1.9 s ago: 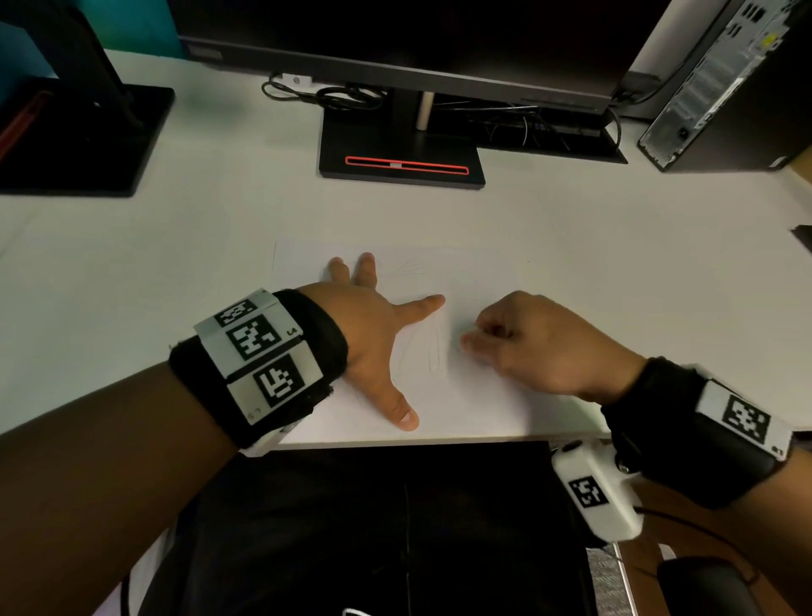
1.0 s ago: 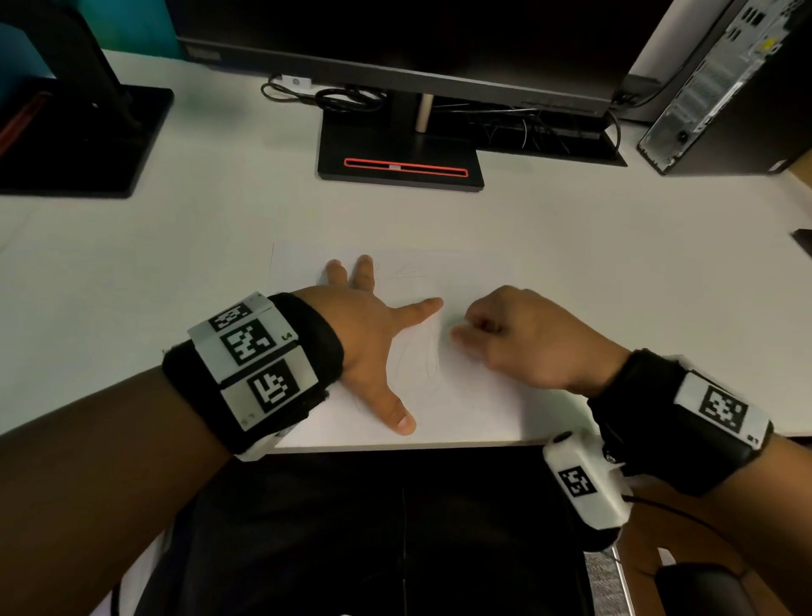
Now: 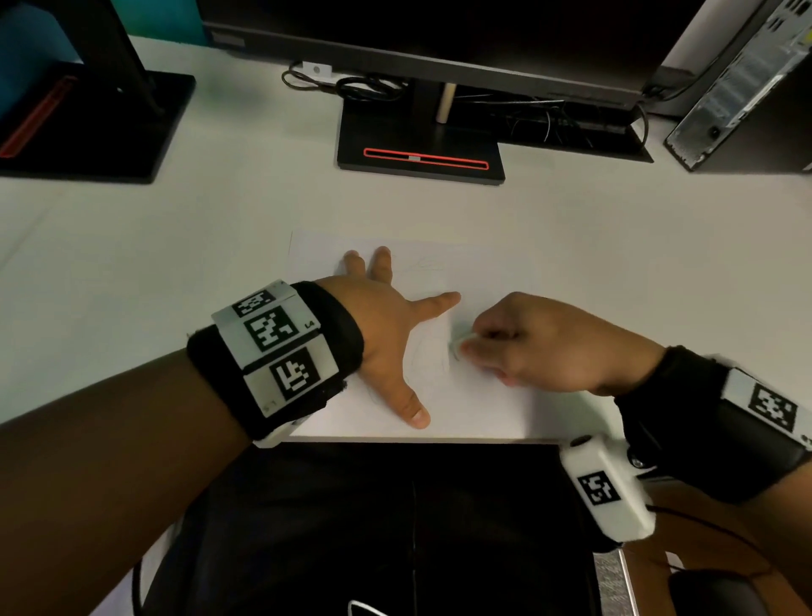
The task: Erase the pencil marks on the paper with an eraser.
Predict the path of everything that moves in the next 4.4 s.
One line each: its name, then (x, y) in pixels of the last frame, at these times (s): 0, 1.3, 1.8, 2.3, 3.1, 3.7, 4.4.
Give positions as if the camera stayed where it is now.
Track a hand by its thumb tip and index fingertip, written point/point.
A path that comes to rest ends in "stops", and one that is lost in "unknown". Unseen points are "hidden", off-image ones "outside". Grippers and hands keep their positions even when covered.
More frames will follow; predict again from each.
left hand: (424, 424)/(453, 286) (421, 424)/(437, 276) (421, 427)/(436, 279) (421, 425)/(431, 275) (418, 425)/(430, 279) (418, 425)/(429, 277) (418, 426)/(418, 274)
right hand: (467, 339)/(502, 365) (476, 301)/(511, 325) (461, 318)/(494, 341) (469, 293)/(500, 315) (469, 282)/(497, 308) (460, 285)/(491, 310) (453, 285)/(483, 309)

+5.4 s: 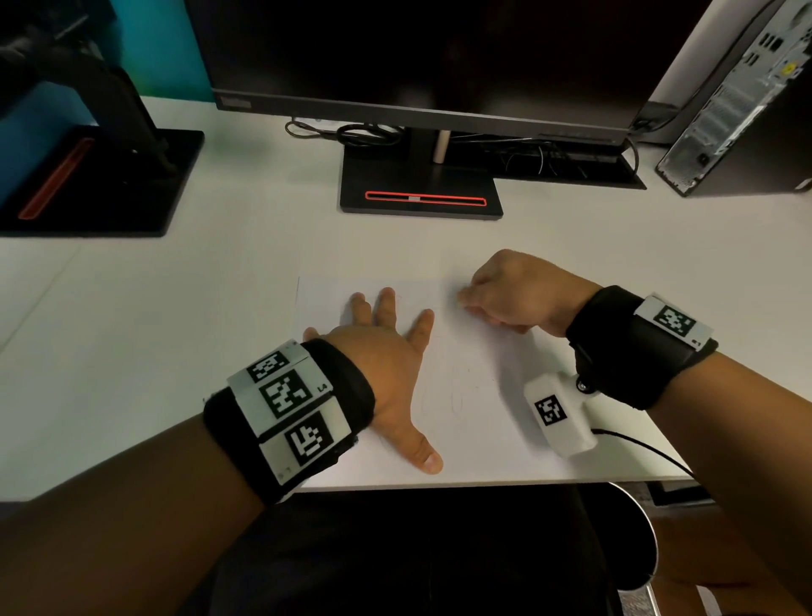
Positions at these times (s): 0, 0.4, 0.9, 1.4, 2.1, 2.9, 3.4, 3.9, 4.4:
left hand: (431, 473)/(424, 314) (429, 472)/(426, 313) (437, 385)/(420, 293) (438, 383)/(423, 282) (436, 380)/(421, 281) (438, 382)/(421, 283) (435, 380)/(409, 280) stops
right hand: (465, 302)/(482, 322) (465, 298)/(482, 315) (475, 290)/(482, 310) (452, 303)/(470, 331) (453, 284)/(468, 312) (444, 281)/(463, 307) (441, 285)/(459, 308) (429, 289)/(452, 312) (422, 293)/(449, 315)

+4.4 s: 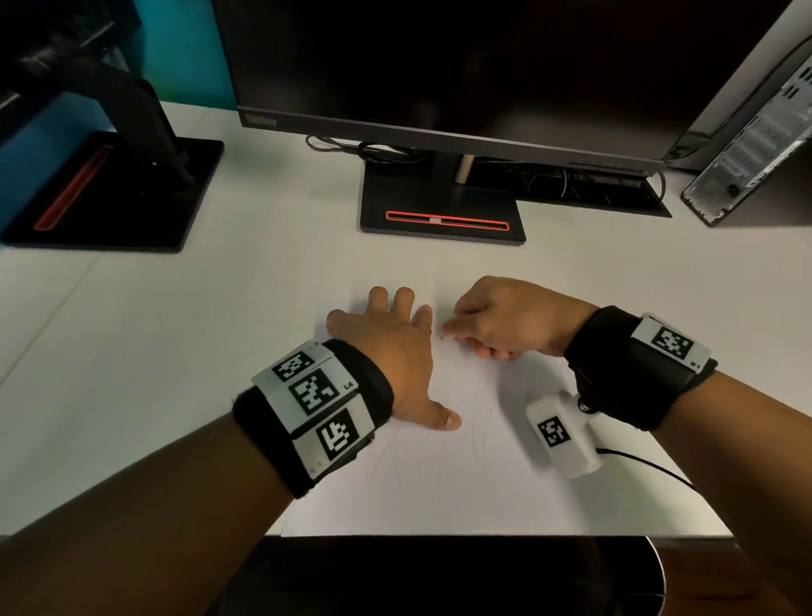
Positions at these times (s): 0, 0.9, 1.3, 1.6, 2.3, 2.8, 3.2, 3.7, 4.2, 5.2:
small white eraser: (445, 334) (460, 328) (483, 325) (502, 323) (479, 439) (481, 428) (607, 318) (600, 290) (615, 276) hidden
left hand: (456, 418)/(423, 307) (455, 419)/(422, 306) (456, 420)/(421, 307) (442, 439)/(422, 309) (408, 469)/(421, 328) (395, 480)/(422, 331) (392, 487)/(417, 328) (391, 489)/(409, 322) (389, 489)/(411, 321) (386, 486)/(421, 332)
right hand: (443, 324)/(470, 348) (459, 318)/(488, 344) (487, 329)/(515, 352) (490, 328)/(509, 360) (486, 439)/(475, 453) (484, 435)/(476, 456) (600, 322)/(593, 336) (598, 290)/(587, 303) (601, 277)/(593, 282) (504, 378)/(536, 400)

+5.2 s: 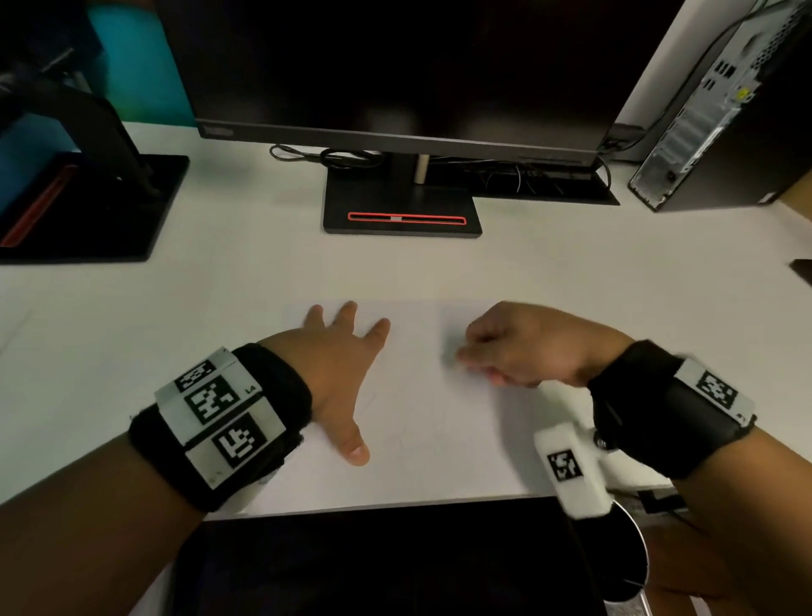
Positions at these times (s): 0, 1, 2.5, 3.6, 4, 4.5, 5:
small white eraser: hidden (560, 287) (413, 357) (415, 331) (407, 352) (406, 342) (427, 344)
left hand: (352, 464)/(383, 321) (348, 477)/(378, 330) (393, 449)/(389, 321) (392, 457)/(386, 323) (393, 455)/(387, 323) (393, 459)/(387, 323) (392, 462)/(385, 323)
right hand: (461, 356)/(492, 375) (558, 288)/(555, 296) (413, 360)/(433, 363) (412, 340)/(429, 342) (407, 361)/(421, 364) (407, 349)/(424, 353) (423, 350)/(443, 352)

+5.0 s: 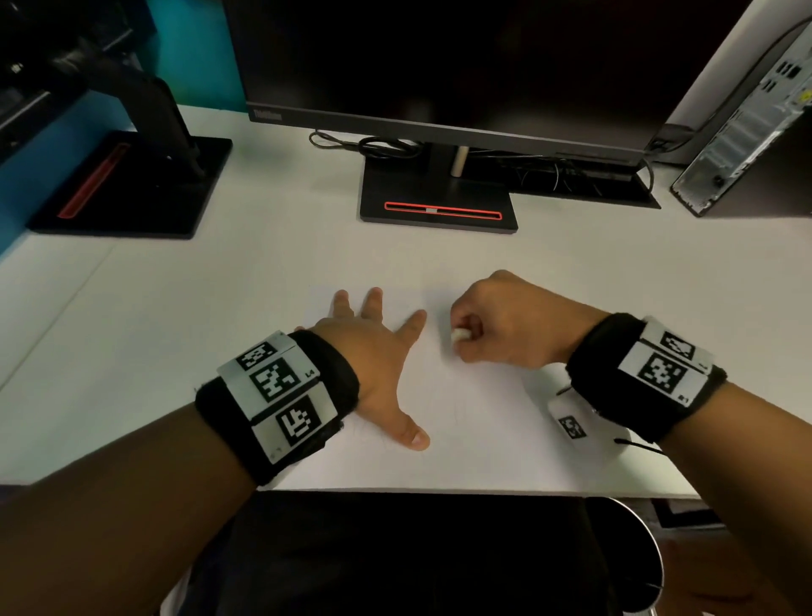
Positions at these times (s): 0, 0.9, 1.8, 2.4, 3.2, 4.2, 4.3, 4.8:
small white eraser: (461, 335) (468, 352) (462, 370) (460, 374) (463, 364) (465, 413) (469, 422) (465, 422)
right hand: (457, 342)/(477, 344) (466, 361)/(485, 363) (459, 379)/(483, 380) (458, 384)/(477, 384) (460, 370)/(480, 375) (462, 418)/(484, 420) (466, 430)/(486, 431) (462, 431)/(483, 432)

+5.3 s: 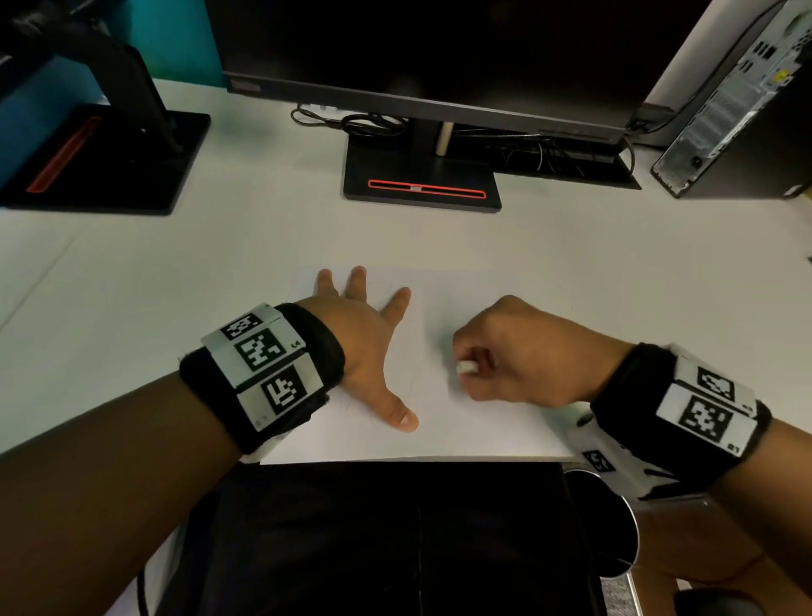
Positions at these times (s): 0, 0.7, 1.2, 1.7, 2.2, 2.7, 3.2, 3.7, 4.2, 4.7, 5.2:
small white eraser: (467, 367) (456, 375) (476, 325) (470, 291) (472, 302) (494, 268) (475, 376) (455, 376) (465, 368) (430, 405) (451, 373)
left hand: (411, 427)/(403, 290) (385, 424)/(396, 285) (379, 431)/(372, 283) (359, 444)/(368, 283) (359, 445)/(387, 287) (391, 434)/(386, 291) (395, 434)/(437, 312) (398, 443)/(436, 313) (398, 445)/(435, 314) (402, 443)/(436, 315) (404, 442)/(435, 312)
right hand: (464, 380)/(482, 379) (452, 365)/(457, 373) (474, 324)/(441, 342) (472, 290)/(459, 289) (472, 297)/(441, 301) (495, 269)/(478, 269) (474, 379)/(489, 397) (444, 384)/(475, 394) (456, 372)/(484, 382) (421, 413)/(453, 420) (441, 375)/(472, 385)

